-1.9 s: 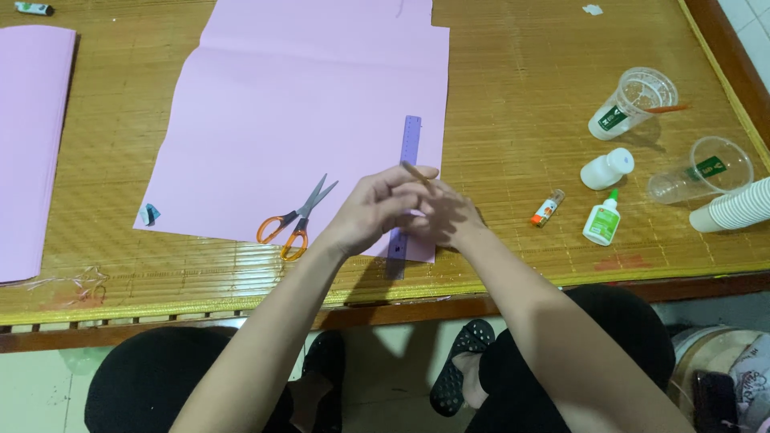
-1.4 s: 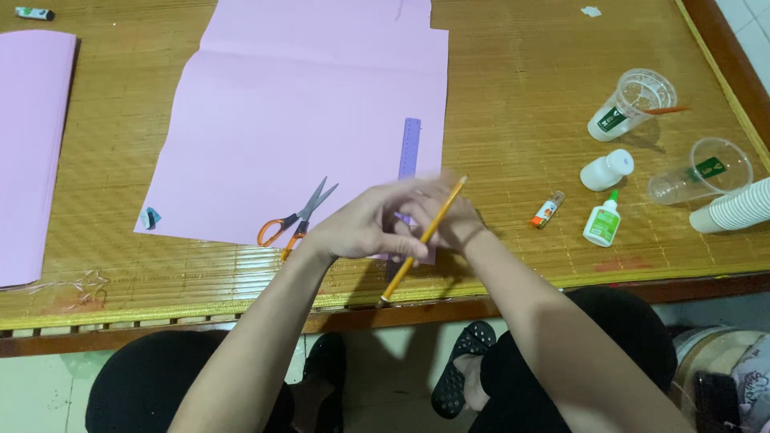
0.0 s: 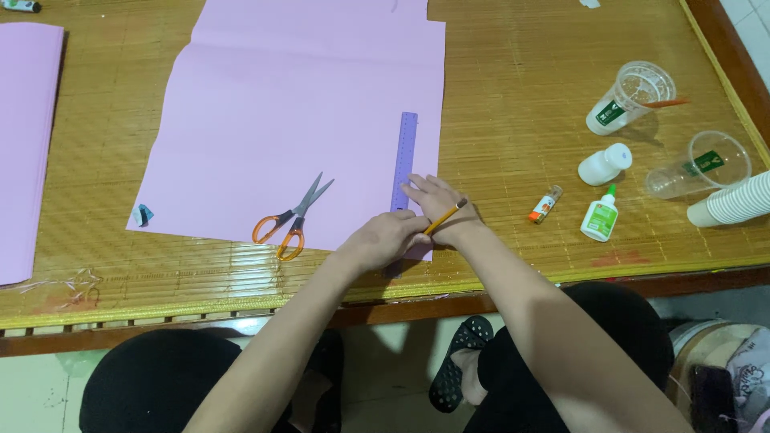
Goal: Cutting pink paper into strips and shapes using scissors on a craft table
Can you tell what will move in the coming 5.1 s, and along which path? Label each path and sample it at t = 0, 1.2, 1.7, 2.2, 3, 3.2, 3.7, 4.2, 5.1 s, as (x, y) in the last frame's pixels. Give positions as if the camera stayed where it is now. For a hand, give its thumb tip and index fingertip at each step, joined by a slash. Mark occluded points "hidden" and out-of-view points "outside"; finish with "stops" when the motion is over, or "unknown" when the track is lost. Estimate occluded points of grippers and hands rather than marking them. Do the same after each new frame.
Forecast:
orange-handled scissors: (296, 214) (296, 214) (296, 214) (296, 214) (296, 214) (296, 214) (297, 193) (309, 168) (299, 162)
orange pencil: (440, 220) (437, 222) (437, 222) (433, 219) hidden hidden hidden hidden (234, 161)
purple translucent ruler: (401, 190) (401, 190) (401, 190) (401, 190) (358, 204) (357, 203) (357, 203) (357, 203) (275, 157)
left hand: (432, 238)/(420, 238) (430, 238)/(421, 239) (431, 238)/(420, 238) (429, 231)/(418, 234) (295, 254)/(293, 237) (323, 246)/(329, 222) (289, 220)/(291, 212) (325, 207)/(312, 175) (317, 215)/(303, 195)
right hand: (420, 219)/(401, 187) (420, 220)/(401, 188) (420, 217)/(401, 187) (418, 224)/(403, 190) (348, 233)/(337, 192) (383, 196)/(386, 161) (411, 183)/(435, 187) (398, 215)/(417, 174) (399, 207)/(427, 136)

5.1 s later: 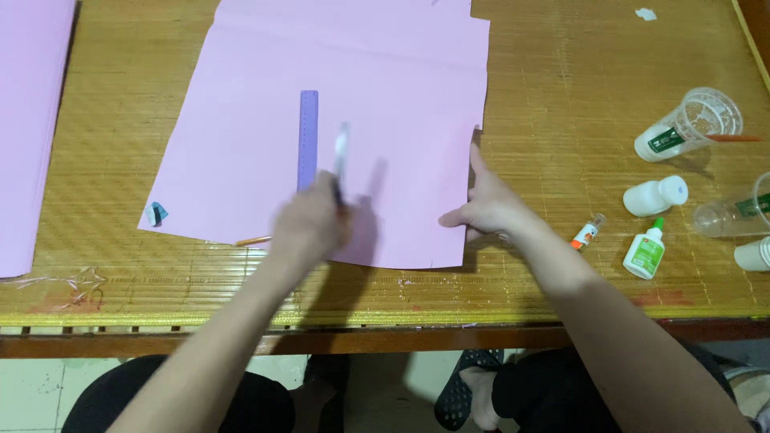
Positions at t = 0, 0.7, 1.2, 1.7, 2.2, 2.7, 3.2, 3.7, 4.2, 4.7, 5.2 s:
large pink paper sheet: (334, 130) (328, 121) (330, 121) (338, 136) (338, 136) (347, 109) (347, 106) (344, 109) (346, 109) stops
orange-handled scissors: (338, 180) (436, 313) (417, 281) (412, 272) (415, 281) (416, 254) (406, 248) (393, 244) (399, 243) stops
purple translucent ruler: (307, 168) (260, 185) stops
left hand: (342, 228)/(328, 205) (444, 348)/(461, 320) (440, 306)/(447, 278) (442, 305)/(452, 267) (439, 314)/(452, 270) (432, 281)/(438, 236) (423, 283)/(427, 224) (417, 279)/(422, 212) (415, 281)/(420, 216) (418, 281)/(420, 221) (418, 281)/(420, 224)
right hand: (435, 229)/(469, 150) (459, 202)/(451, 161) (459, 230)/(439, 172) (469, 242)/(447, 143) (454, 212)/(448, 155) (444, 169)/(459, 110) (440, 171)/(464, 107) (439, 166)/(468, 109) stops

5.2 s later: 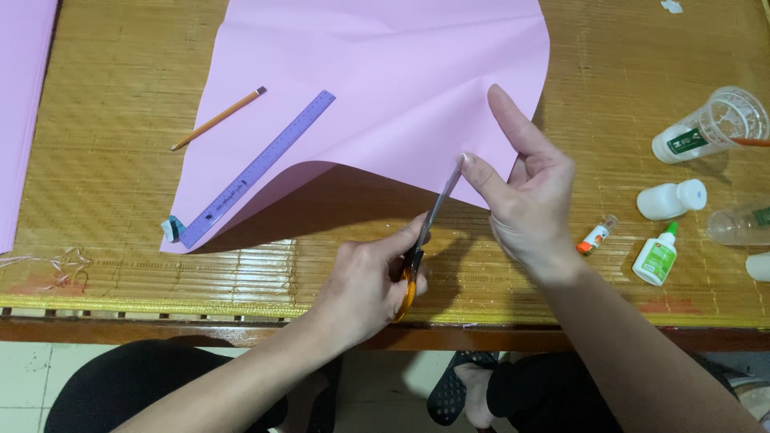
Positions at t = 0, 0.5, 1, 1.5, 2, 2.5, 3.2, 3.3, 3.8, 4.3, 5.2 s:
large pink paper sheet: (361, 93) (362, 92) (368, 88) (370, 87) (365, 89) (358, 125) (322, 109) (321, 108) (314, 105) (308, 107) (307, 108)
orange-handled scissors: (419, 243) (417, 245) (418, 245) (418, 246) (421, 250) (451, 338) (307, 185) (309, 185) (290, 175) (274, 175) (351, 202)
left hand: (423, 280)/(429, 220) (423, 276)/(426, 222) (430, 276)/(429, 224) (433, 278)/(432, 225) (442, 289)/(437, 237) (460, 371)/(473, 327) (308, 217)/(297, 198) (310, 216)/(296, 198) (301, 207)/(279, 187) (277, 206)/(263, 186) (349, 240)/(340, 221)
right hand: (459, 157)/(496, 95) (461, 156)/(495, 96) (492, 144)/(508, 90) (491, 144)/(506, 90) (490, 153)/(509, 103) (502, 195)/(506, 163) (460, 204)/(461, 181) (456, 214)/(457, 188) (450, 219)/(447, 194) (438, 228)/(434, 193) (437, 207)/(444, 163)

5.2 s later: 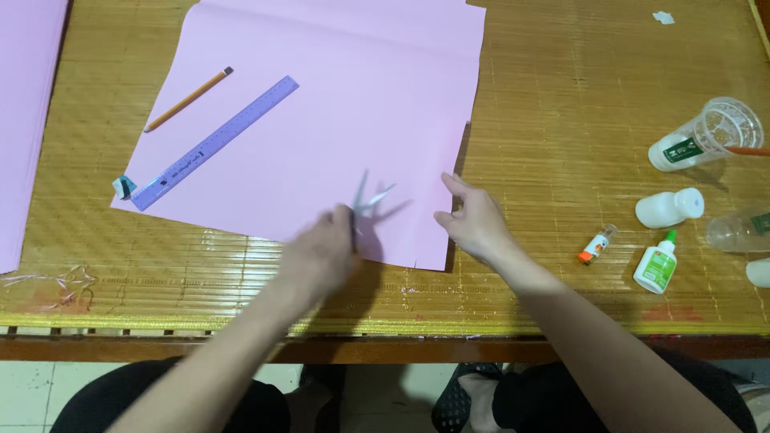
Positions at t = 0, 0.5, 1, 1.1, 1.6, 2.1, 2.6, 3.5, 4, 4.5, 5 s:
large pink paper sheet: (310, 125) (314, 124) (319, 131) (320, 132) (317, 138) (334, 151) (334, 158) (343, 169) (338, 164) (327, 174) (331, 154)
orange-handled scissors: (355, 216) (411, 325) (422, 321) (421, 318) (419, 314) (432, 336) (430, 332) (439, 337) (434, 331) (431, 361) (435, 340)
left hand: (353, 254)/(344, 235) (432, 338)/(430, 323) (440, 335)/(444, 315) (442, 331)/(444, 312) (444, 324)/(445, 303) (458, 356)/(457, 322) (456, 350)/(456, 315) (447, 360)/(455, 323) (446, 355)/(451, 322) (441, 384)/(449, 350) (447, 355)/(453, 325)
right hand: (439, 220)/(446, 176) (449, 225)/(456, 166) (455, 224)/(461, 166) (453, 229)/(457, 178) (450, 244)/(437, 193) (468, 260)/(471, 154) (462, 268)/(466, 157) (462, 216)/(467, 137) (469, 221)/(479, 148) (463, 279)/(491, 248) (445, 210)/(441, 197)

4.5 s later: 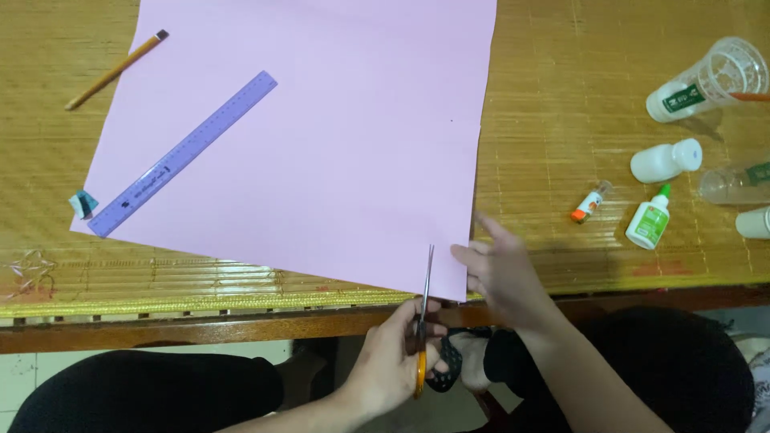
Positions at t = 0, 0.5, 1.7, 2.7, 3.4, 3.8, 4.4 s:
large pink paper sheet: (301, 135) (304, 111) (357, 85) (361, 87) (365, 39) (357, 42) outside
orange-handled scissors: (422, 327) (425, 318) (427, 300) hidden hidden outside outside
left hand: (433, 349)/(440, 315) (438, 320)/(444, 290) (441, 300)/(444, 264) (224, 111)/(196, 103) (326, 149)/(294, 126) (228, 179)/(201, 146) (16, 5)/(67, 23)
right hand: (453, 242)/(481, 208) (432, 170)/(428, 155) (493, 135)/(498, 101) (510, 151)/(508, 143) (427, 159)/(443, 173) (425, 111)/(488, 75) unknown

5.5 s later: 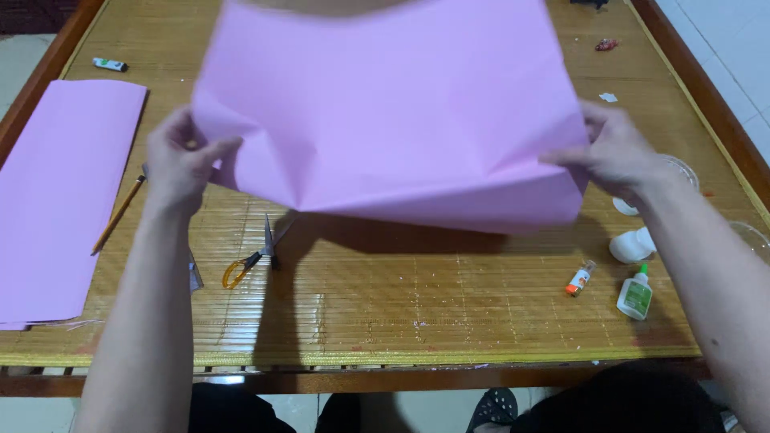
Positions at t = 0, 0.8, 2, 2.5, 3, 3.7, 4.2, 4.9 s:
large pink paper sheet: (385, 120) (327, 14) (352, 106) (356, 131) (359, 151) (353, 252) (364, 256) (357, 262)
left hand: (240, 142)/(221, 120) (169, 122)/(140, 136) outside unknown
right hand: (544, 163)/(541, 119) (572, 42)/(590, 25) unknown

